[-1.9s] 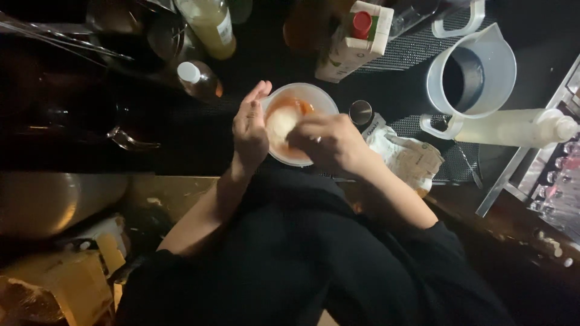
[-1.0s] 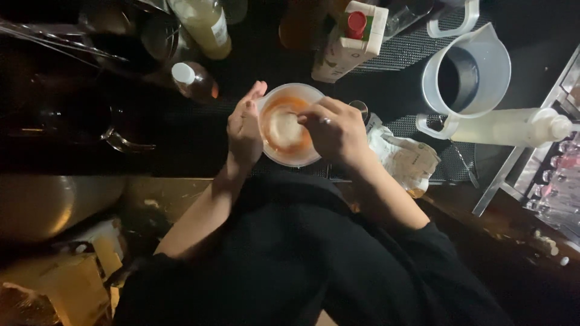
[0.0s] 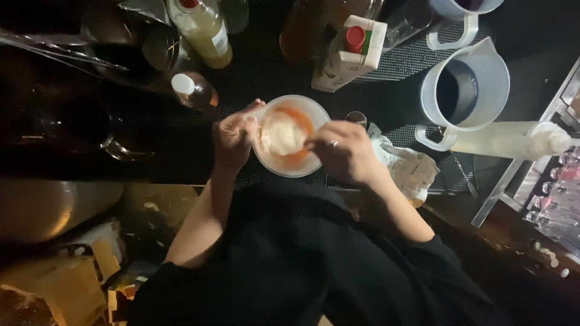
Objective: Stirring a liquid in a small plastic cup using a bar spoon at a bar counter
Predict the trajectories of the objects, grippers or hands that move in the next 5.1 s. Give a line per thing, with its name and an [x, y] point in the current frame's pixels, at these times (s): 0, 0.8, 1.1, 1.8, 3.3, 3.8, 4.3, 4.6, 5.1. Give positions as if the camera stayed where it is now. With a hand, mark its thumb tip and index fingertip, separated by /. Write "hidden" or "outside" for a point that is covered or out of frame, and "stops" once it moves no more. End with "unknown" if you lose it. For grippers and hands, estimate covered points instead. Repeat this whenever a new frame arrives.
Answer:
long metal bar spoon: [305, 147] [298, 149] [294, 154] [297, 143] [298, 156] [293, 147] [303, 147] stops
left hand: [257, 117]/[264, 109] [253, 119]/[242, 88] [250, 109]/[230, 68] [293, 104]/[275, 63] [274, 87]/[273, 71] [273, 92]/[268, 77] [275, 92]/[272, 77] [283, 91]/[281, 75] [286, 89]/[281, 74]
right hand: [309, 142]/[305, 144] [303, 146]/[303, 149] [296, 150]/[297, 149] [301, 156]/[299, 152] [296, 155]/[293, 149] [297, 154]/[294, 141] [303, 150]/[299, 145] [308, 147]/[306, 145] [301, 144]/[302, 146]

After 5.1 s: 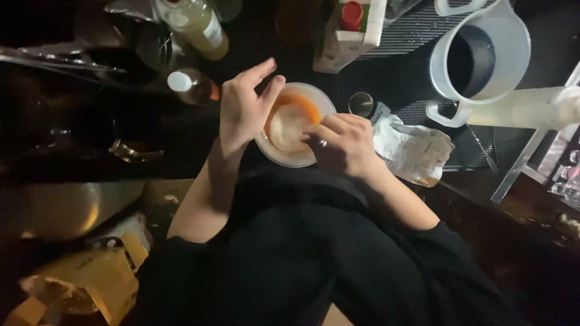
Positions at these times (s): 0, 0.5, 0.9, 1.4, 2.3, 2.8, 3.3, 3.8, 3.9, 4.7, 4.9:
long metal bar spoon: [308, 138] [307, 137] [301, 147] [303, 144] [306, 141] [304, 144] [305, 137] [306, 133] [304, 136] [307, 134] [297, 142]

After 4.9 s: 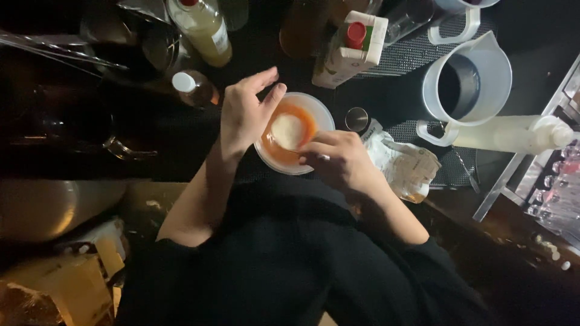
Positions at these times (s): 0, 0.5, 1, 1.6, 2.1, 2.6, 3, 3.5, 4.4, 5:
long metal bar spoon: [299, 152] [299, 152] [310, 151] [311, 153] [302, 151] [301, 153] [300, 150] [299, 155] [254, 152] [254, 152]
steel jigger: [356, 120] [356, 120] [356, 120] [356, 120] [356, 120] [356, 120] [356, 120] [356, 120] [356, 120] [365, 111]
right hand: [305, 148]/[302, 153] [302, 147]/[299, 152] [313, 148]/[305, 151] [312, 154]/[307, 156] [304, 150]/[299, 151] [301, 153]/[293, 153] [298, 151]/[296, 152] [302, 152]/[297, 153] [379, 138]/[370, 104] [348, 114]/[359, 100]

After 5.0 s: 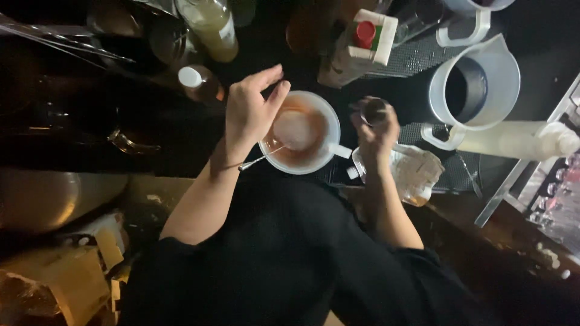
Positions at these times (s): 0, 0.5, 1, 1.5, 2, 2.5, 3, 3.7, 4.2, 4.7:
long metal bar spoon: [263, 157] [263, 157] [263, 157] [263, 157] [263, 157] [246, 162] [312, 155] [302, 148] [300, 153] [311, 147]
steel jigger: [372, 112] [364, 96] [347, 99] [400, 71] [392, 65] stops
right hand: [354, 115]/[366, 101] [341, 100]/[332, 112] [331, 106]/[330, 97] [379, 71]/[393, 69] [380, 93]/[414, 83] [248, 161]/[239, 143] [307, 147]/[311, 152] [301, 145]/[298, 149] [303, 143]/[302, 151] [307, 144]/[302, 148]

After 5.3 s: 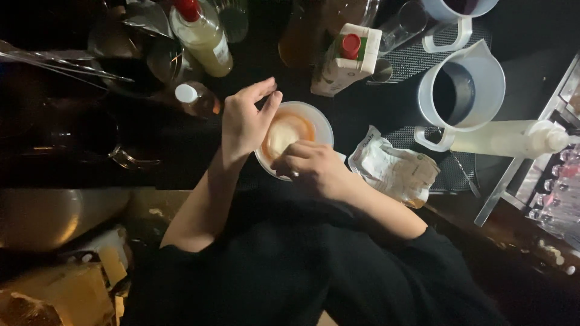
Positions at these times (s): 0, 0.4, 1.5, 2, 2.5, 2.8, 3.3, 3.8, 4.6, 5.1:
long metal bar spoon: [284, 169] [290, 153] [300, 149] [298, 150] [296, 157] [295, 163] [306, 138] [295, 155] [300, 156] [300, 144]
right hand: [282, 165]/[285, 169] [288, 157]/[288, 160] [297, 148]/[294, 151] [297, 150]/[292, 152] [300, 150]/[294, 153] [302, 155]/[293, 156] [306, 137]/[298, 138] [300, 149]/[296, 154] [300, 154]/[293, 155] [303, 143]/[295, 146]

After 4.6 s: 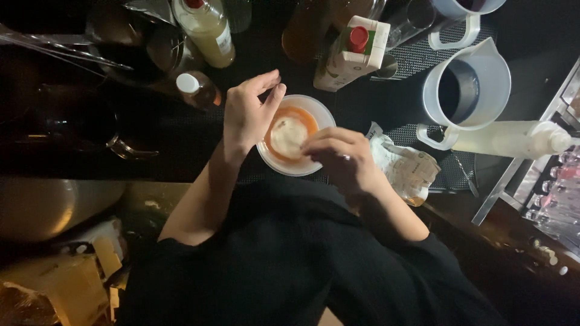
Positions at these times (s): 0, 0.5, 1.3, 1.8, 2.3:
long metal bar spoon: [304, 152] [305, 140] [305, 126] [301, 145] [299, 150]
right hand: [305, 150]/[298, 151] [308, 140]/[300, 142] [312, 134]/[305, 138] [304, 141]/[298, 148] [304, 156]/[296, 152]

